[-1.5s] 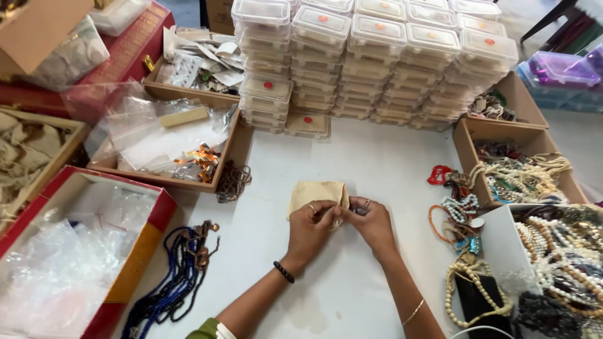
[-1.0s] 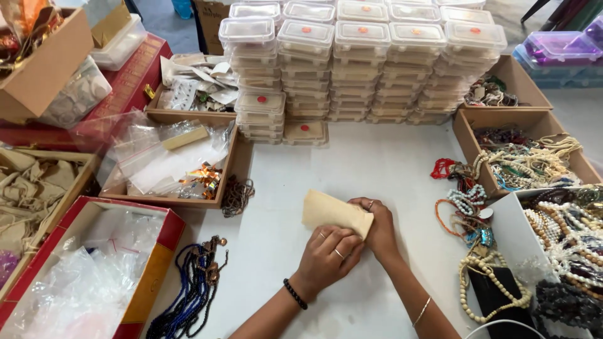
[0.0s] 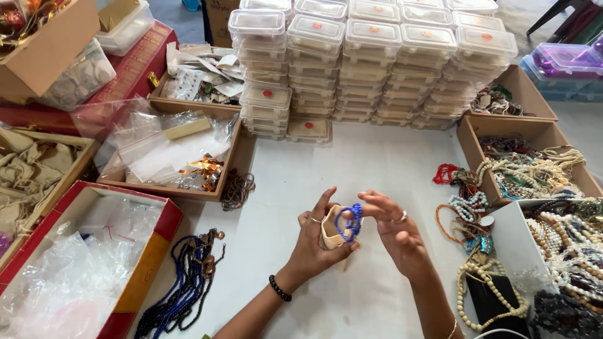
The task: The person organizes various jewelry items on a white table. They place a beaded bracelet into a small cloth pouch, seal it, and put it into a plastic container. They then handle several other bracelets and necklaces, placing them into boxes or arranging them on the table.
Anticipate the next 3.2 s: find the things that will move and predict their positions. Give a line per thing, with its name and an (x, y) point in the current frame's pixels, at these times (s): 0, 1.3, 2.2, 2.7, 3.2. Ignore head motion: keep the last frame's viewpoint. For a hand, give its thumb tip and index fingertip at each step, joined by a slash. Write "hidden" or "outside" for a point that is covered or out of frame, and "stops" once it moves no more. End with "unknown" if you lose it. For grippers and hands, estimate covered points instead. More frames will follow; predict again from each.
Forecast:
beige cloth drawstring pouch: (333, 229) (334, 218) (331, 210) (337, 217) (331, 213)
left hand: (358, 250)/(332, 189) (309, 236)/(309, 232) (330, 237)/(330, 230) (327, 236)/(334, 220) (322, 245)/(326, 226)
right hand: (405, 235)/(369, 200) (370, 238)/(361, 220) (345, 234)/(339, 221) (355, 235)/(345, 217) (351, 235)/(348, 226)

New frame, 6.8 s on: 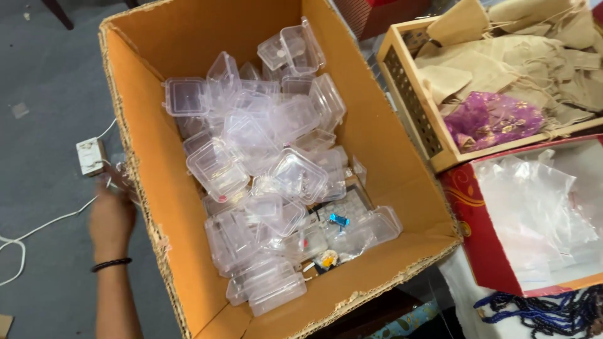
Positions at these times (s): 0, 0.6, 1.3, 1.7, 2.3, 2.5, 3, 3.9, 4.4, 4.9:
clear plastic container with red sticker: hidden (315, 244) (451, 181) outside outside outside outside outside outside outside
left hand: (127, 192)/(119, 182) (321, 247)/(330, 240) (433, 200)/(466, 161) outside outside outside outside outside outside outside

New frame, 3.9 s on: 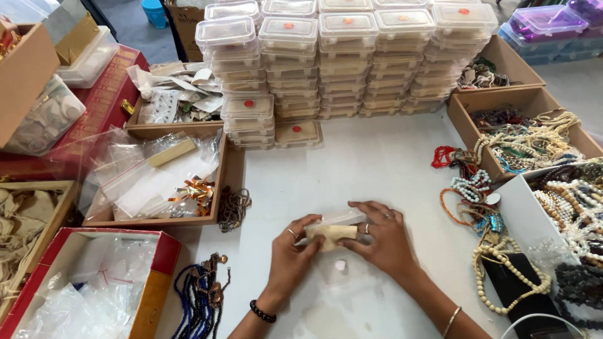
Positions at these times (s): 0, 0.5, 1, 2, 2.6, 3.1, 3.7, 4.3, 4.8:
clear plastic container with red sticker: (336, 241) (329, 233) (333, 233) (331, 236) (331, 237) (330, 220) (328, 229) (337, 208) (304, 126)
left hand: (325, 240)/(321, 215) (312, 230)/(309, 214) (319, 237)/(317, 212) (319, 240)/(313, 215) (317, 240)/(308, 216) (320, 237)/(300, 205) (324, 257)/(319, 223) (327, 255)/(315, 215) (325, 255)/(321, 220)
right hand: (343, 245)/(348, 230) (349, 245)/(352, 200) (352, 229)/(353, 210) (349, 234)/(351, 217) (348, 234)/(348, 215) (370, 220)/(361, 233) (348, 250)/(339, 225) (361, 222)/(357, 205) (310, 157)/(315, 130)

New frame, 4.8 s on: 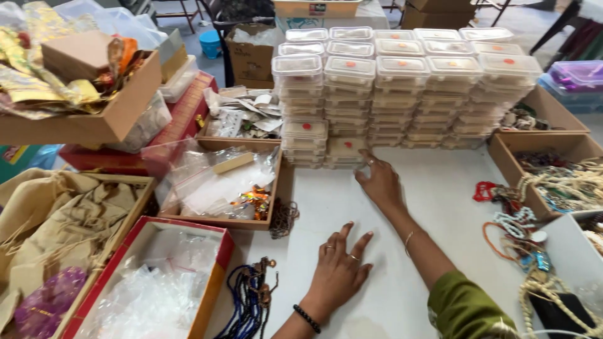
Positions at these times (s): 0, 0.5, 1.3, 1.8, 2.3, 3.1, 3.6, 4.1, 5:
purple stone chip necklace: hidden hidden hidden hidden hidden (481, 175) (455, 187) (445, 204) (459, 193)
left hand: (367, 266)/(366, 231) (320, 228)/(304, 206) (524, 215)/(526, 206) (533, 158)/(537, 147) (527, 155)/(525, 155) (502, 126)/(494, 122) (454, 149)/(436, 152) (458, 140)/(458, 126) (463, 156)/(464, 181)
right hand: (355, 175)/(361, 151) (378, 208)/(375, 192) (464, 183)/(472, 170) outside outside (442, 163)/(443, 152) (461, 204)/(454, 129) (440, 198)/(479, 115) (480, 168)/(462, 154)

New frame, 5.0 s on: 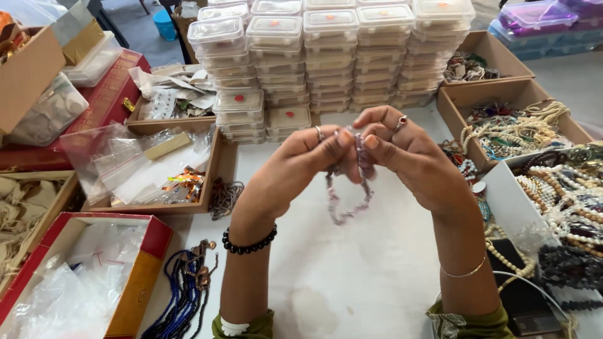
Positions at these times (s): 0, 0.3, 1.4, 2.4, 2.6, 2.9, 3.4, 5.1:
purple stone chip necklace: (351, 174) (341, 152) (346, 150) (345, 133) (330, 135) (350, 179) (347, 181) hidden
left hand: (341, 136)/(354, 161) (302, 107)/(349, 106) (344, 116)/(340, 127) (357, 134)/(345, 126) (354, 151)/(335, 141) (360, 143)/(363, 168) (358, 193)/(347, 187) outside
right hand: (368, 145)/(358, 131) (356, 166)/(337, 140) (345, 167)/(346, 151) (353, 162)/(355, 149) (350, 161)/(351, 147) (363, 147)/(368, 136) (351, 182)/(325, 174) unknown

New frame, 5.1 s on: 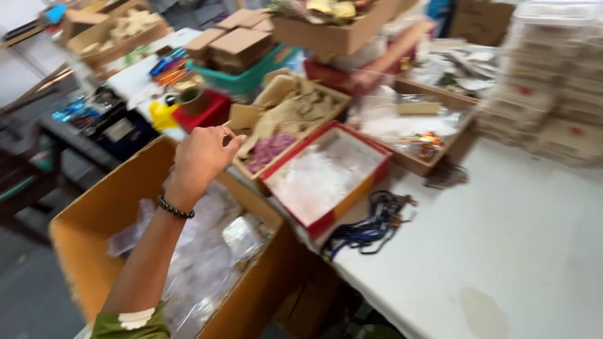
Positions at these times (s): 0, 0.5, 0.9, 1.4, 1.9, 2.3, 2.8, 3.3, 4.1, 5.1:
purple stone chip necklace: hidden hidden hidden hidden hidden hidden hidden (547, 228) (595, 245) (582, 249)
beige cloth drawstring pouch: hidden hidden hidden hidden hidden (332, 95) (438, 170) (471, 178) (536, 217) (540, 217)
left hand: (246, 137)/(235, 142) (199, 203)/(184, 198) (242, 132)/(234, 134) (281, 84)/(276, 79) (284, 89)/(275, 89) (335, 98)/(343, 86) (505, 202)/(497, 182) (479, 208)/(478, 202) (482, 222)/(502, 222) (517, 218)/(519, 191)

